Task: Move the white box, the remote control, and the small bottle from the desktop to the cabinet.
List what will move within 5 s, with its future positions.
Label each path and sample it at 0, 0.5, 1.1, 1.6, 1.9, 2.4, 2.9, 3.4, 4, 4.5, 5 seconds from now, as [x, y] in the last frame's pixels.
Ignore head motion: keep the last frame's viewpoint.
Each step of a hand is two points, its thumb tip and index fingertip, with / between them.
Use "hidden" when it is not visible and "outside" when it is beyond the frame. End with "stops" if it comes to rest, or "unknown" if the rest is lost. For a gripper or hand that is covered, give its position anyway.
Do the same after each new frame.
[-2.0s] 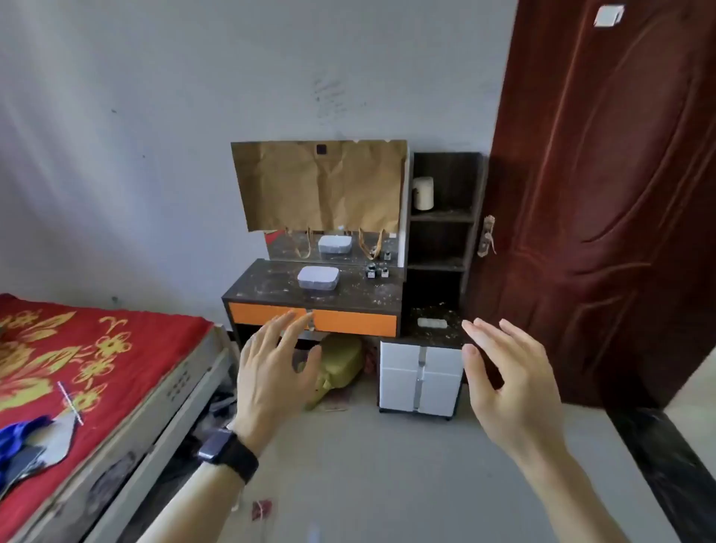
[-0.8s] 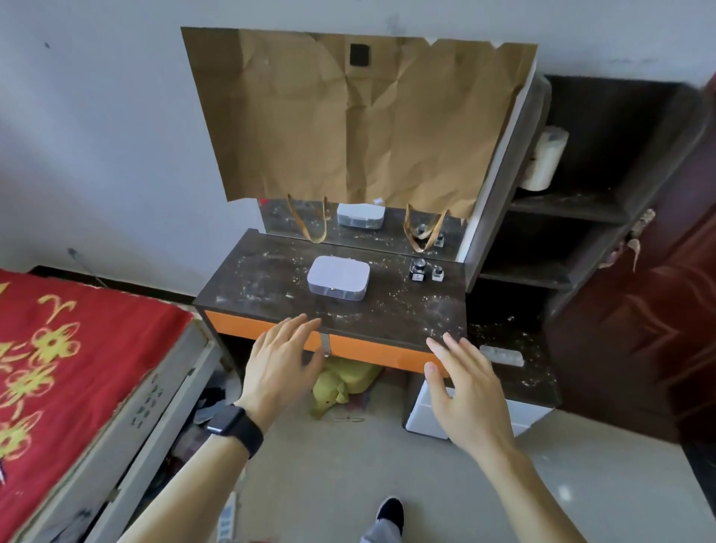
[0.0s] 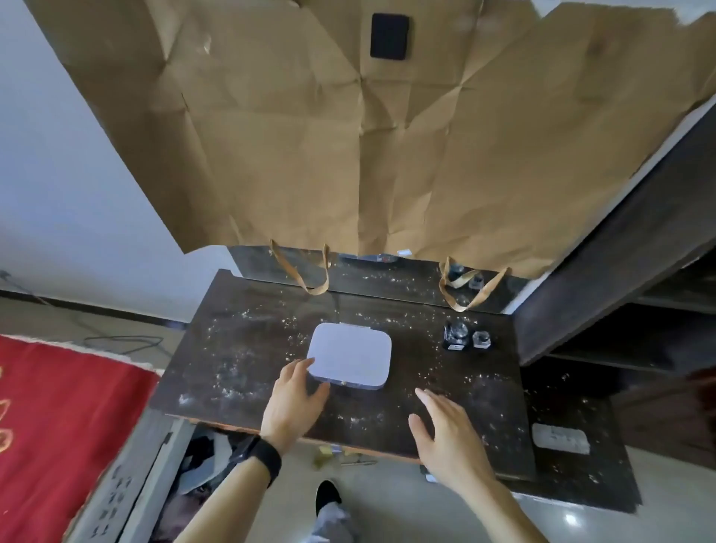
white rounded box: [349, 355] [349, 353] [413, 354] [607, 402] [652, 370] [607, 329] [619, 330] stops
light grey remote control: [560, 439] [560, 439] [560, 439] [560, 439] [560, 439] [560, 439] [560, 439] [558, 437] [575, 431] [611, 341] [579, 335]
left hand: [325, 382]/[313, 358] [321, 355]/[315, 348] [378, 354]/[373, 337] [570, 374]/[552, 347] [637, 311]/[613, 278] [631, 313]/[613, 287] [595, 402]/[567, 361] [551, 449]/[535, 407] [550, 446]/[533, 409] [599, 358]/[586, 312] [607, 368]/[592, 311]
right hand: [413, 415]/[417, 386] [377, 368]/[376, 374] [434, 386]/[447, 378] [635, 453]/[634, 440] [677, 402]/[683, 387] [627, 342]/[632, 341] [628, 411]/[628, 411] [579, 457]/[577, 429] [593, 453]/[599, 434] [644, 368]/[641, 340] [618, 344]/[596, 321]

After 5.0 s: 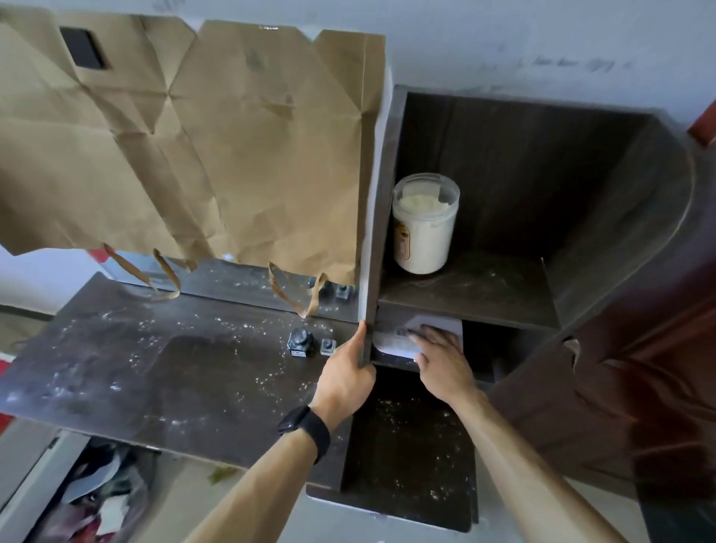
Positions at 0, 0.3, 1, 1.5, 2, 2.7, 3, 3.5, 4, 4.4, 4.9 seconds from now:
larger dark glass bottle: [300, 343] [300, 343] [300, 343] [296, 346] [361, 404] [487, 369] [485, 358] [488, 348] stops
small square glass bottle: [328, 347] [328, 347] [328, 347] [326, 352] [411, 440] [530, 508] [539, 515] [496, 418] [476, 373] [476, 367] [479, 366]
left hand: [361, 371]/[365, 315] [349, 387]/[347, 343] [283, 363]/[278, 333] [294, 351]/[292, 334] [364, 415]/[363, 387] [490, 378]/[475, 345] [489, 371]/[473, 344] [470, 378]/[474, 352] [436, 384]/[440, 330] [432, 388]/[440, 330] [433, 384]/[447, 335]
right hand: [423, 352]/[410, 329] [414, 372]/[414, 344] [318, 382]/[327, 361] [319, 360]/[327, 345] [401, 445]/[413, 425] [519, 512]/[527, 490] [524, 520]/[533, 497] [488, 437]/[497, 416] [488, 393]/[480, 362] [484, 392]/[477, 354] [480, 409]/[478, 381]

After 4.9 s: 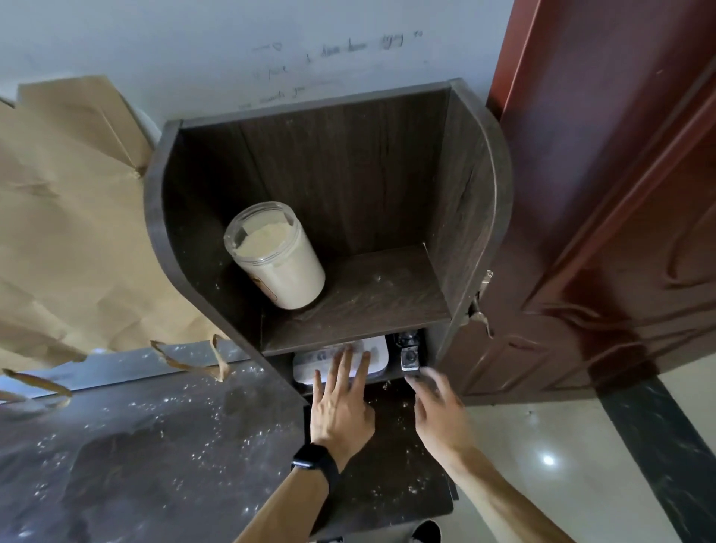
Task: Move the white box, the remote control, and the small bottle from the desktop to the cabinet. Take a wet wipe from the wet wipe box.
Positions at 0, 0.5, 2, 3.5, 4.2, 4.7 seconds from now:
left hand: [363, 403]/[363, 347] [481, 516]/[503, 494] unknown
right hand: [417, 406]/[410, 379] outside unknown

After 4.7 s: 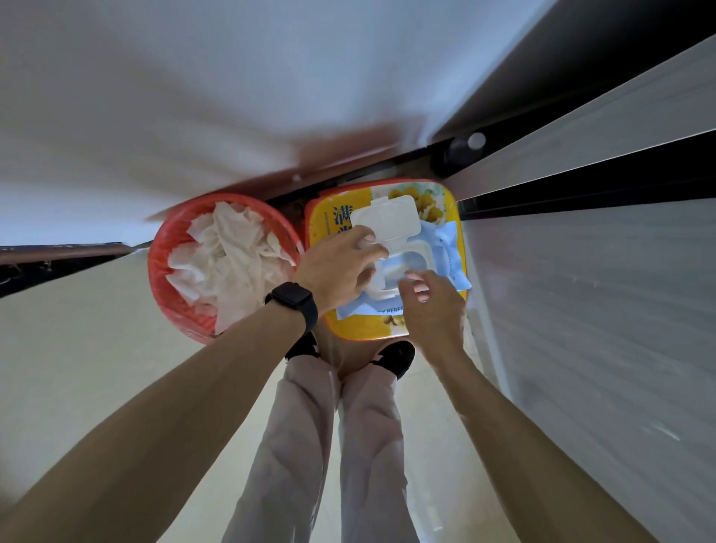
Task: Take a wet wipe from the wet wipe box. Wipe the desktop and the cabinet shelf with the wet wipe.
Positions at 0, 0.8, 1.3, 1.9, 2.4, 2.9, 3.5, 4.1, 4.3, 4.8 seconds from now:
blue wet wipe pack with flip lid: [399, 269] [398, 265] [404, 269] [409, 271] [407, 271] [408, 271] [407, 319] [407, 319] [407, 319] hidden
white wet wipe: hidden hidden hidden [484, 347] [479, 370] [474, 375] [500, 416] hidden hidden hidden
left hand: [368, 267]/[379, 255] [380, 287]/[381, 248] [385, 292]/[383, 247] [388, 291]/[384, 252] [403, 266]/[379, 190] [399, 298]/[417, 262] [455, 410]/[475, 353] unknown
right hand: [406, 280]/[404, 278] [409, 273]/[405, 283] [412, 270]/[406, 280] [553, 350]/[541, 359] [547, 345]/[536, 348] [534, 345]/[527, 351] [586, 395]/[570, 403] unknown

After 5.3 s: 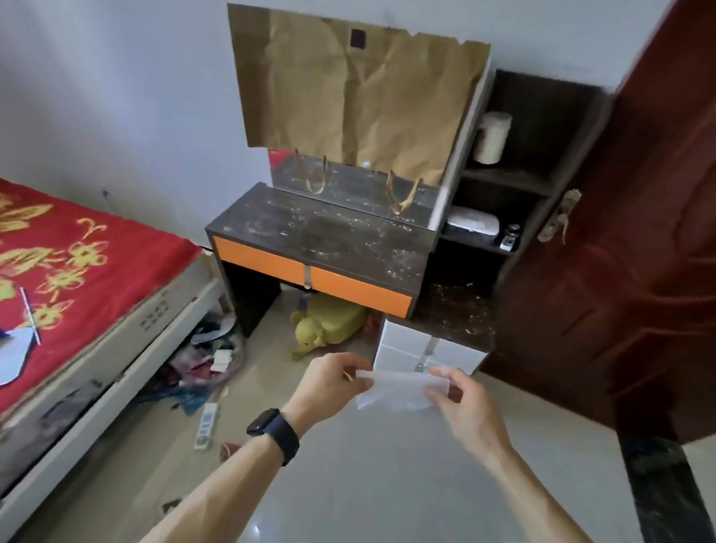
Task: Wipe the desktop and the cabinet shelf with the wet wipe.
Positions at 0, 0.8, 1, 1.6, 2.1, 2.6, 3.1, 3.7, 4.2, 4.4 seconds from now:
white wet wipe: [401, 390] [296, 253] [285, 243] [259, 221] [236, 211] [221, 213] [240, 219] [242, 208] [251, 209] [243, 196]
left hand: [370, 379]/[371, 366] [272, 230]/[272, 242] [274, 235]/[266, 229] [244, 218]/[242, 226] [219, 214]/[217, 220] [204, 225]/[196, 218] [207, 242]/[208, 220] [204, 234]/[211, 215] [229, 218]/[225, 211] [229, 216]/[225, 208]
right hand: [426, 389]/[427, 374] [317, 233]/[318, 243] [293, 237]/[300, 224] [272, 217]/[273, 219] [250, 201]/[250, 203] [228, 204]/[236, 202] [233, 224]/[244, 214] [234, 209]/[244, 203] [239, 216]/[249, 206] [235, 201]/[241, 194]

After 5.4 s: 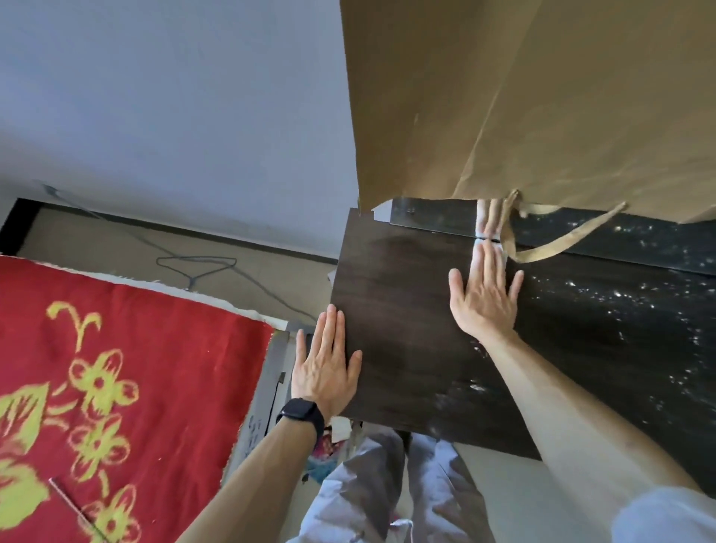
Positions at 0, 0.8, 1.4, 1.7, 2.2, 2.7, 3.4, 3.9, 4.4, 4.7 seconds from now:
white wet wipe: [489, 260] [435, 253] [474, 278] [402, 290] [489, 299] [521, 330] [481, 353] [402, 363] [496, 400] [417, 403]
left hand: [358, 347]/[335, 309] [371, 345]/[340, 306] [371, 345]/[338, 306] [370, 346]/[339, 308] [370, 345]/[339, 308] [370, 347]/[339, 309] [361, 348]/[339, 309] [347, 372]/[338, 334] [346, 389]/[337, 351] [350, 395]/[342, 357]
right hand: [461, 270]/[486, 245] [411, 263]/[427, 237] [479, 274]/[508, 258] [397, 297]/[414, 265] [475, 318]/[501, 276] [483, 328]/[503, 301] [459, 365]/[479, 332] [371, 374]/[391, 338] [464, 407]/[492, 380] [392, 424]/[401, 383]

